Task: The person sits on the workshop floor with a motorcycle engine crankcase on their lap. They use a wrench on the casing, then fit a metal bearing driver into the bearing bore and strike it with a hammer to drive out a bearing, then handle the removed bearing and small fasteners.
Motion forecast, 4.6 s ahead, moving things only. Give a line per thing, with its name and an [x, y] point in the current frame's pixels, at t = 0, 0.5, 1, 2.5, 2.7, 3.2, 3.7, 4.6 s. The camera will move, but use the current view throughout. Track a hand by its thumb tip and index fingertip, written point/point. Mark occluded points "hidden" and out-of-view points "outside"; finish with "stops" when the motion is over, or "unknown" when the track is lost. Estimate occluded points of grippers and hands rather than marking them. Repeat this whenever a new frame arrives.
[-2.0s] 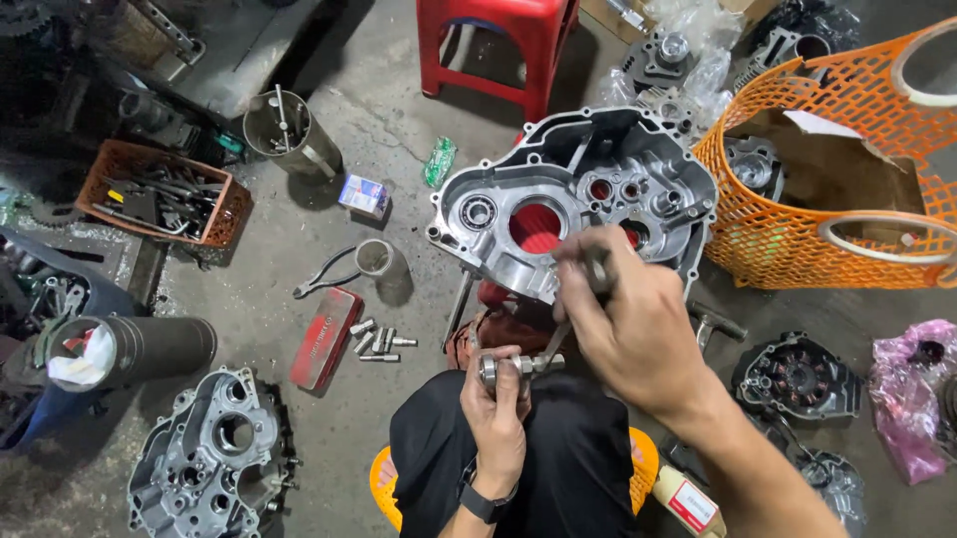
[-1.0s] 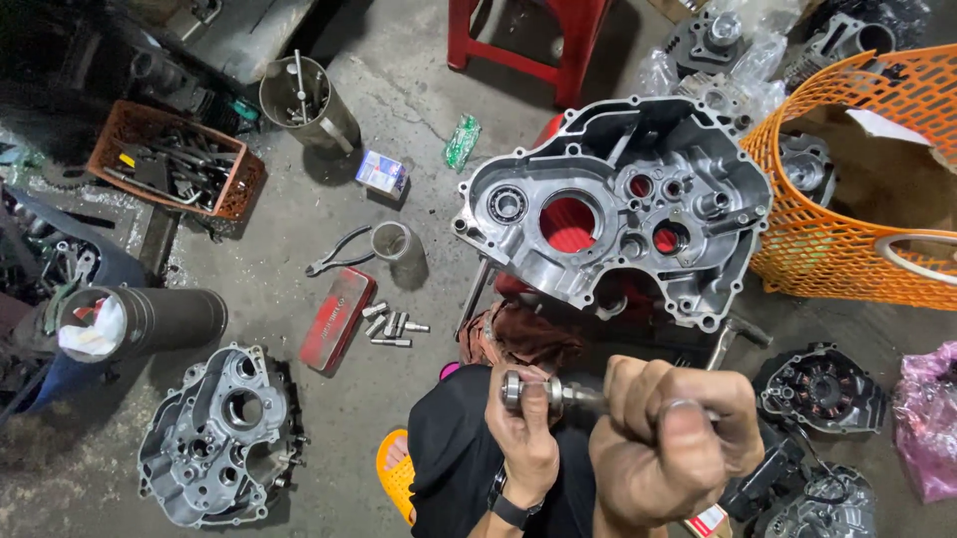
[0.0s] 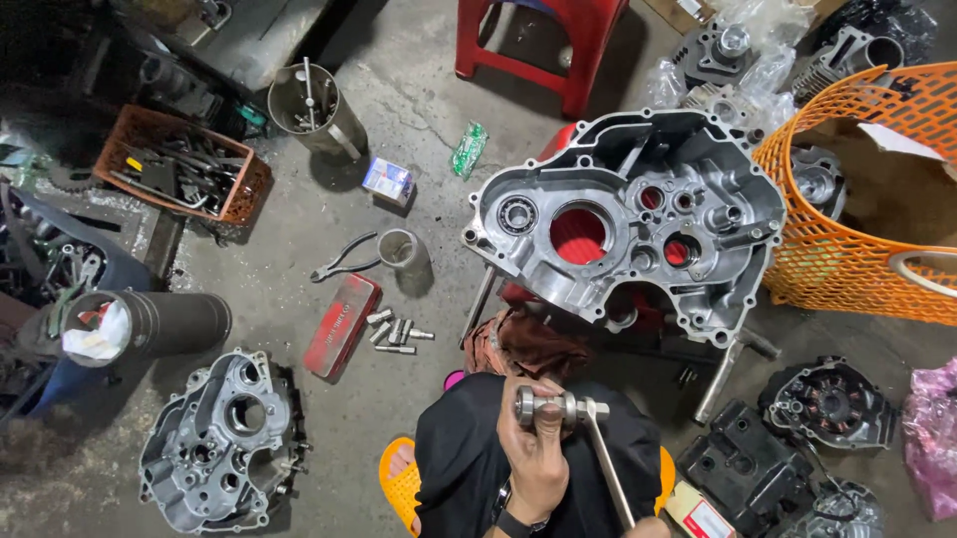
silver combination wrench: hidden hidden [591, 463] [617, 315] [628, 314] [683, 383] [647, 309] [683, 438]
ball bearing on puller collet: [535, 407] [543, 403] [529, 405] [530, 412] [530, 413] [538, 444] [537, 425] [518, 409]
hex-headed puller pin: [594, 409] [600, 399] [591, 408] [588, 413] [589, 416] [599, 460] [590, 418] [578, 410]
left hand: [553, 400]/[548, 394] [561, 396]/[555, 393] [550, 398]/[547, 397] [546, 397]/[546, 401] [545, 402]/[543, 402] [556, 442]/[557, 429] [555, 412]/[545, 411] [533, 395]/[532, 396]

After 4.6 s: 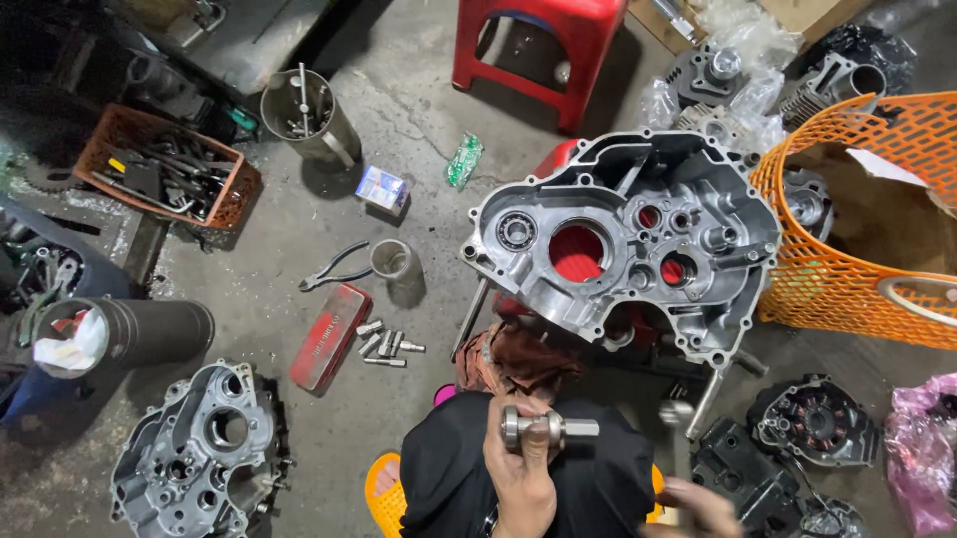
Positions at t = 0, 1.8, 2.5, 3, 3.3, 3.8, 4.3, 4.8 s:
silver combination wrench: [680, 456] [583, 478] [628, 345] [635, 335] [698, 374] [605, 491] [763, 520] [617, 434]
hex-headed puller pin: [582, 429] [585, 421] [589, 447] [587, 443] [578, 434] [584, 431] [587, 441] [587, 443]
left hand: [537, 414]/[534, 413] [544, 415]/[537, 415] [544, 432]/[537, 428] [549, 432]/[538, 426] [546, 426]/[534, 420] [547, 428]/[537, 423] [540, 431]/[538, 426] [542, 437]/[539, 426]
right hand: [646, 519]/[668, 485] outside [612, 317]/[612, 350] [615, 321]/[614, 359] [621, 413]/[623, 427] outside/[614, 536] [692, 476]/[688, 461] [590, 459]/[615, 443]

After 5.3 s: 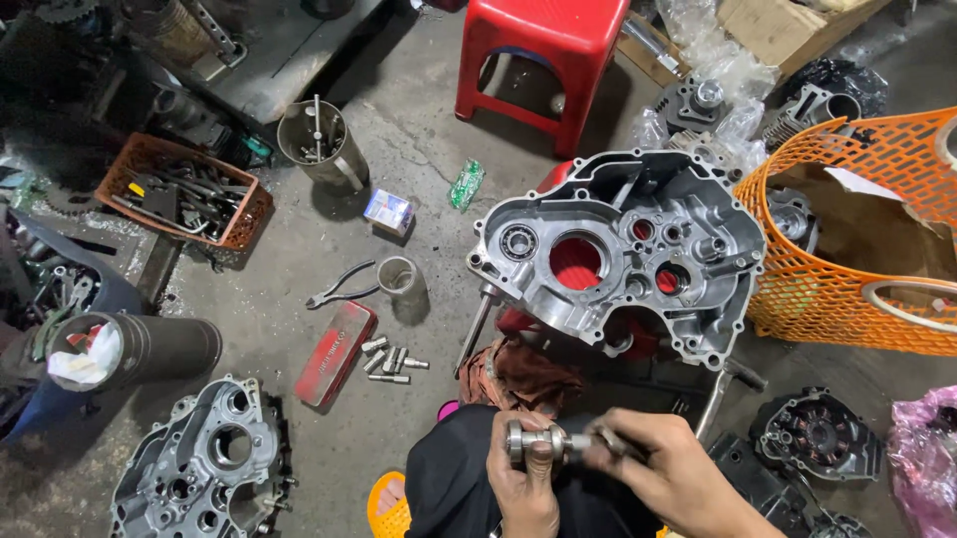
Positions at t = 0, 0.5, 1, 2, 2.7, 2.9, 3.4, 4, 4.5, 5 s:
silver combination wrench: [621, 445] [627, 430] [635, 438] hidden [444, 300] stops
ball bearing on puller collet: [525, 442] [525, 440] [524, 442] [53, 459] [387, 318] [388, 320] [389, 323] stops
hex-headed puller pin: [582, 442] [583, 441] [585, 444] [183, 402] [434, 318] [424, 318] [427, 322] [429, 324] stops
left hand: [543, 437]/[539, 428] [546, 435]/[541, 427] [542, 435]/[538, 429] [13, 503]/[121, 432] [396, 311]/[400, 316] [401, 313]/[401, 318] [402, 315]/[402, 321] [404, 315]/[399, 321] [413, 323]/[403, 326] [402, 322]/[401, 327]

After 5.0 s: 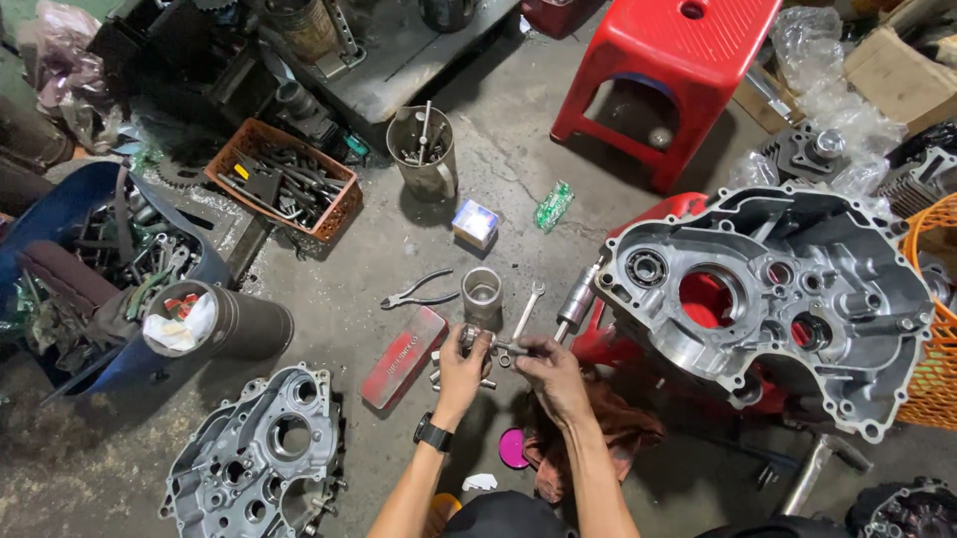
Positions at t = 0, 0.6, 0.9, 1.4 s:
hex-headed puller pin: [511, 348] [513, 353] [528, 361] [500, 389]
left hand: [489, 334]/[485, 339] [488, 337]/[483, 344] [483, 333]/[483, 339] [457, 333]/[468, 337]
right hand: [526, 349]/[518, 344] [519, 356]/[514, 352] [527, 352]/[523, 349] [486, 392]/[493, 376]

